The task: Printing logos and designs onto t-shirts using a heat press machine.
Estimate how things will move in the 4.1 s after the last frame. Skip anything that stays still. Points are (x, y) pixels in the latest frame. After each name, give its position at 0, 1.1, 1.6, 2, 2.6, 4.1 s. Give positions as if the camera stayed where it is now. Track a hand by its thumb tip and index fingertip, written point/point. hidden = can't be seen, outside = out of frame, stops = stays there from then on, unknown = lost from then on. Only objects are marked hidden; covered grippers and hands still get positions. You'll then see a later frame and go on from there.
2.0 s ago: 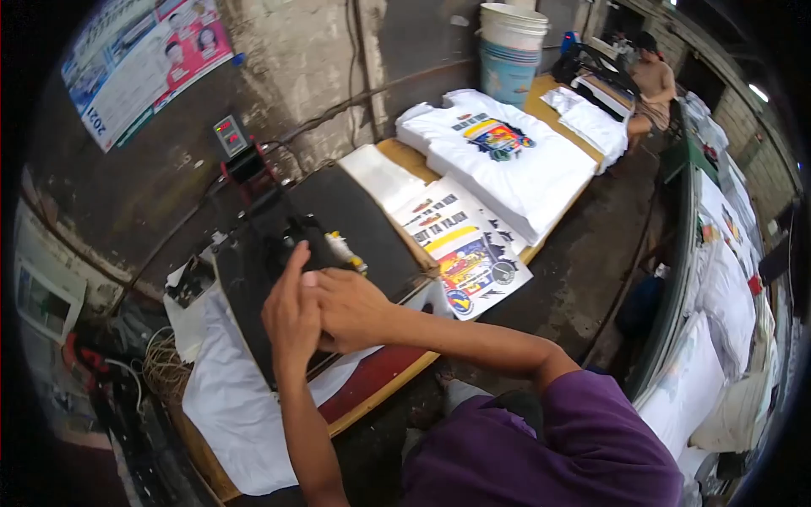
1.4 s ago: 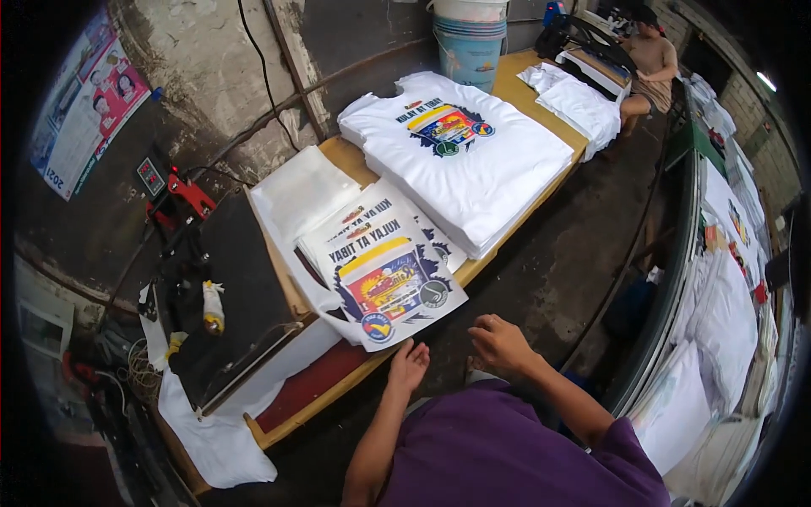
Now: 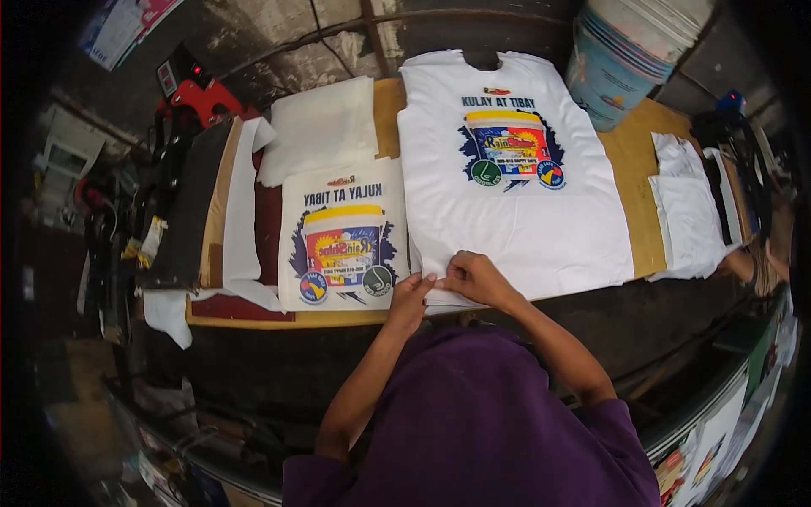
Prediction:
right hand: (442, 281)/(455, 277) (461, 269)/(463, 273) (456, 273)/(456, 274) stops

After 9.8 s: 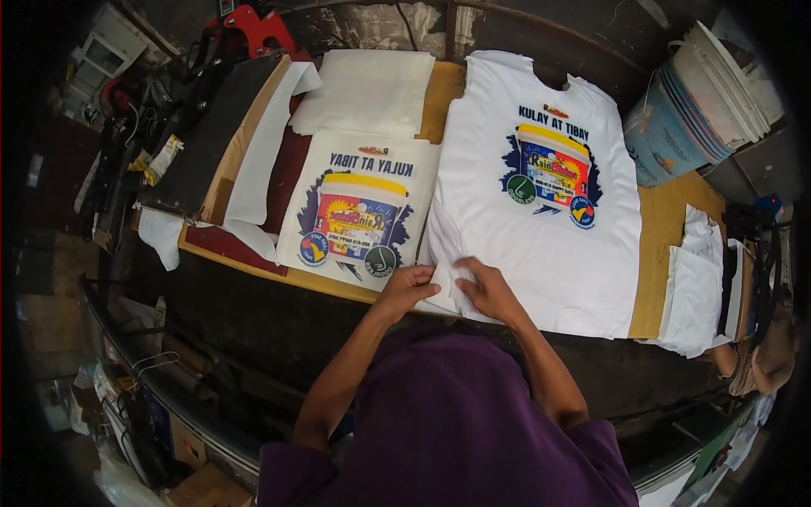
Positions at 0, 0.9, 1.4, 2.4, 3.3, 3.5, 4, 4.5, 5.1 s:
bunch of white printed shirts: (546, 198) (546, 198) (544, 199) (544, 199) (552, 200) (548, 199) (551, 201) (543, 195) (574, 191)
left hand: (438, 285)/(443, 276) (438, 277)/(446, 274) (440, 291)/(443, 278) (436, 283)/(440, 276) (438, 280)/(440, 273) (435, 283)/(438, 274) (438, 279)/(443, 273) (416, 276)/(418, 263) (516, 195)/(520, 187)
right hand: (461, 282)/(460, 279) (453, 284)/(458, 278) (462, 284)/(461, 279) (456, 285)/(458, 284) (455, 284)/(458, 279) (457, 286)/(461, 281) (453, 287)/(459, 282) (491, 283)/(491, 273) (578, 342)/(604, 299)

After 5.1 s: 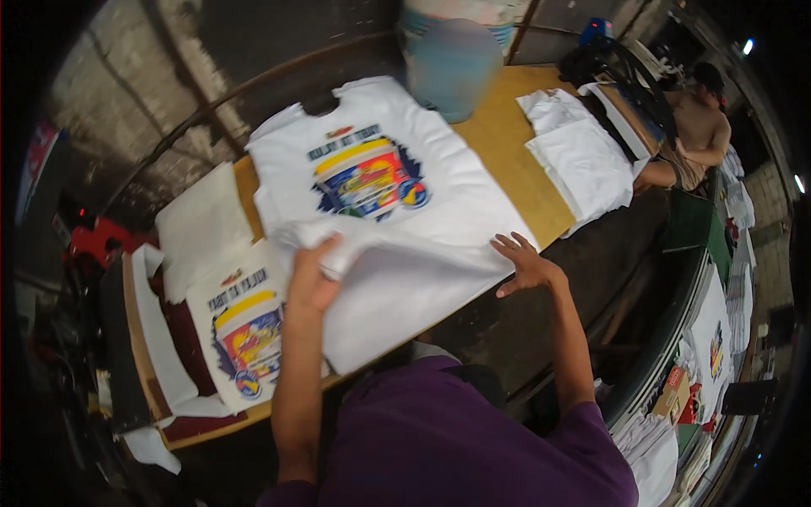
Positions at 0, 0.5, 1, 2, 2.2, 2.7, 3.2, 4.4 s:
bunch of white printed shirts: (378, 196) (373, 119) (460, 32) (482, 342) (442, 341) (399, 248) (393, 233) (403, 228)
left hand: (333, 241)/(335, 231) (204, 147)/(213, 130) unknown
right hand: (500, 294)/(492, 244) (500, 90)/(491, 71) unknown

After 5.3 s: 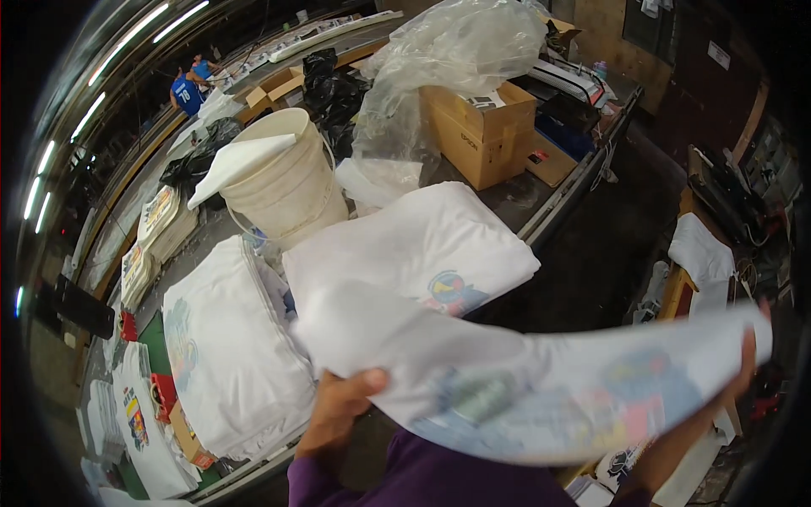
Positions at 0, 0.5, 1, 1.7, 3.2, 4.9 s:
bunch of white printed shirts: (532, 387) (406, 251) (446, 248) hidden hidden hidden
black heat press lid with lever handle: (739, 343) (739, 343) (739, 343) (739, 351) (732, 356) (724, 371)
left hand: (379, 374)/(371, 322) (293, 351)/(295, 339) (386, 357)/(389, 353) (670, 217)/(668, 216) (693, 129)/(691, 139) (746, 141)/(744, 140)
right hand: (745, 335)/(748, 303) (519, 236)/(529, 221) (520, 291)/(518, 273) (743, 309)/(755, 310) (744, 319)/(757, 313) (740, 324)/(752, 324)

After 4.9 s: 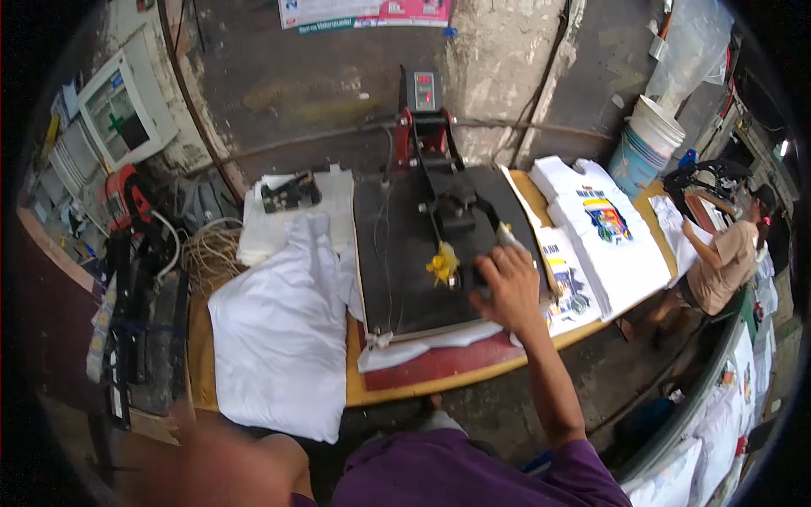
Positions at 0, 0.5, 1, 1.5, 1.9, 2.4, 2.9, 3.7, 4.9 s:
black heat press lid with lever handle: (444, 251) (440, 245) (445, 229) (453, 207) stops
white transfer paper sheet: hidden hidden (469, 307) (434, 304) (516, 319) (599, 217) (521, 192) (506, 203) hidden
single white printed shirt: (431, 346) (431, 346) (431, 346) (431, 346) (431, 346) (431, 346) (431, 346) (437, 309) (707, 306)
right hand: (481, 291)/(481, 264) (468, 301)/(470, 294) outside (493, 326)/(497, 321) (591, 311)/(591, 311) (589, 186)/(594, 186) (526, 233)/(526, 228) (508, 259)/(497, 272) (736, 305)/(733, 305)

